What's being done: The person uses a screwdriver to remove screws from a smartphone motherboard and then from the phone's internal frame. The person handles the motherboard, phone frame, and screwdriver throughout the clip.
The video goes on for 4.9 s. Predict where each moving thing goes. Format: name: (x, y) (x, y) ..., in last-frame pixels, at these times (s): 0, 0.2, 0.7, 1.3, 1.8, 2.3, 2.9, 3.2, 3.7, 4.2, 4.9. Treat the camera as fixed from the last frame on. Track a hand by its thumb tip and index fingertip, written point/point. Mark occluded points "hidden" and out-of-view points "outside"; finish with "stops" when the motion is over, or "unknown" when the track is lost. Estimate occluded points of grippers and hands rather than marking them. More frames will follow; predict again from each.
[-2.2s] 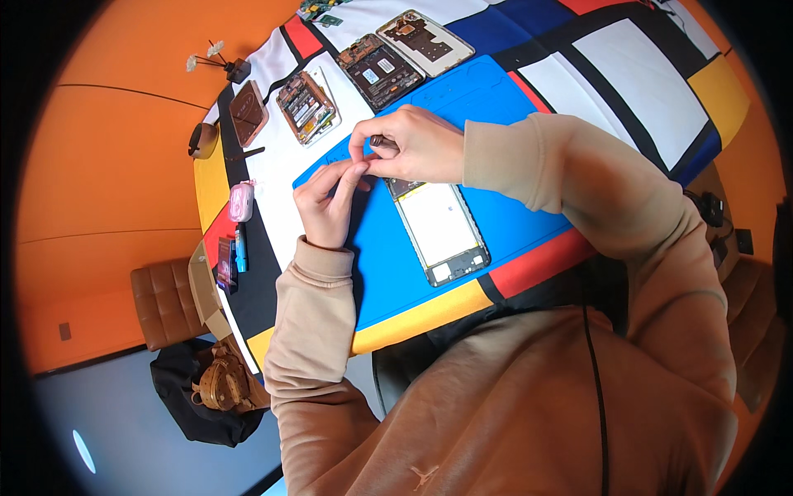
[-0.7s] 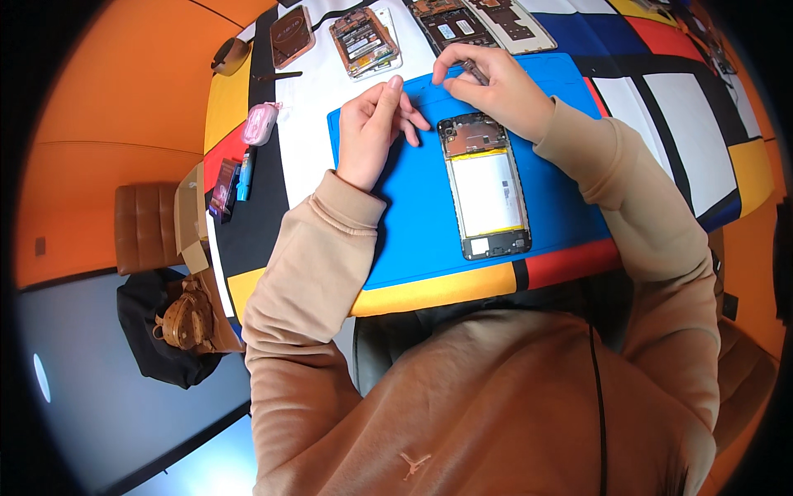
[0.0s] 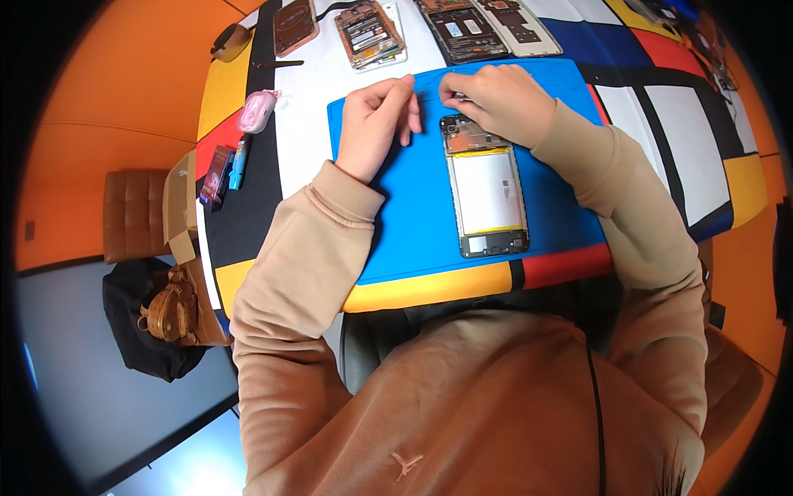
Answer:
gray precision screwdriver: (460, 95) (468, 92) (536, 41) (512, 69) (504, 56) (501, 62) stops
left hand: (410, 76)/(419, 113) (411, 77)/(420, 113) (411, 77)/(420, 114) (439, 106)/(437, 97) (470, 156)/(471, 121) (467, 152)/(470, 121) (472, 153)/(474, 121) (471, 151)/(473, 122) (467, 146)/(468, 121) (464, 131)/(468, 120) (466, 138)/(468, 118)
right hand: (449, 105)/(449, 100) (462, 93)/(463, 85) (512, 52)/(519, 52) (484, 105)/(483, 74) (486, 38)/(476, 28) (487, 53)/(476, 40) (484, 72)/(489, 54) (486, 77)/(488, 56) (479, 69)/(485, 50) (482, 70)/(482, 50) (487, 69)/(485, 48)

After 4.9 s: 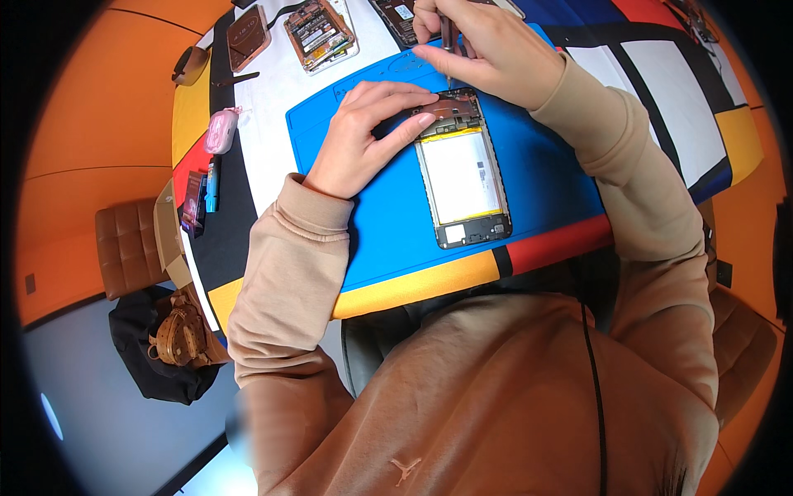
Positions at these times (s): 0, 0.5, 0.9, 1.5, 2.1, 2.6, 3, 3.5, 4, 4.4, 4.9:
gray precision screwdriver: (446, 35) (446, 34) (447, 34) (450, 29) (453, 28) (451, 29) (462, 36) (475, 60) (466, 75) (508, 24) (518, 20)
left hand: (431, 124)/(431, 102) (431, 125)/(432, 103) (430, 122)/(431, 102) (426, 119)/(427, 99) (428, 121)/(425, 95) (421, 117)/(416, 104) (436, 129)/(438, 98) (442, 137)/(438, 98) (441, 137)/(437, 99) (441, 136)/(437, 100) (433, 135)/(428, 78)
right hand: (439, 47)/(432, 25) (440, 56)/(438, 30) (445, 54)/(436, 30) (445, 48)/(437, 20) (442, 45)/(438, 10) (434, 32)/(440, 7) (431, 51)/(426, 34) (466, 92)/(460, 83) (462, 93)/(464, 89) (506, 52)/(504, 46) (517, 54)/(513, 50)

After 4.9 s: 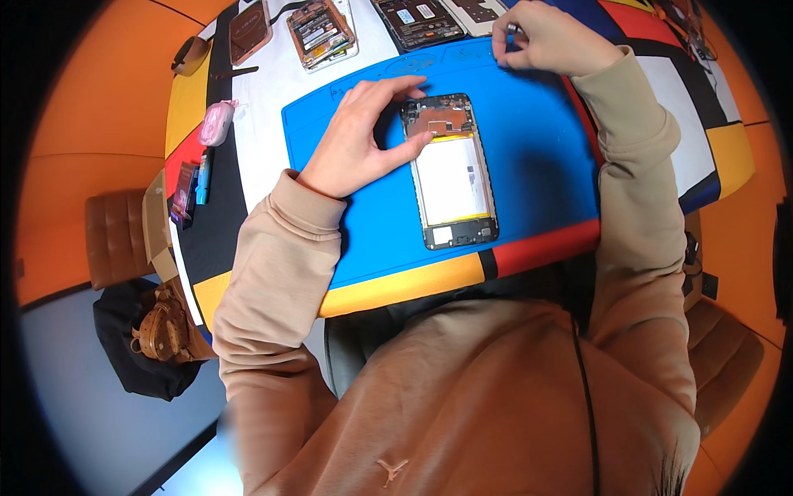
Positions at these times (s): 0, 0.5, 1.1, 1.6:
gray precision screwdriver: (517, 31) (504, 47) (507, 30) (491, 57)
left hand: (426, 138)/(425, 83) (430, 138)/(424, 83) (425, 132)/(424, 87) (392, 109)/(399, 94)
right hand: (513, 64)/(509, 60) (503, 58)/(503, 53) (504, 55)/(507, 53) (470, 104)/(461, 76)

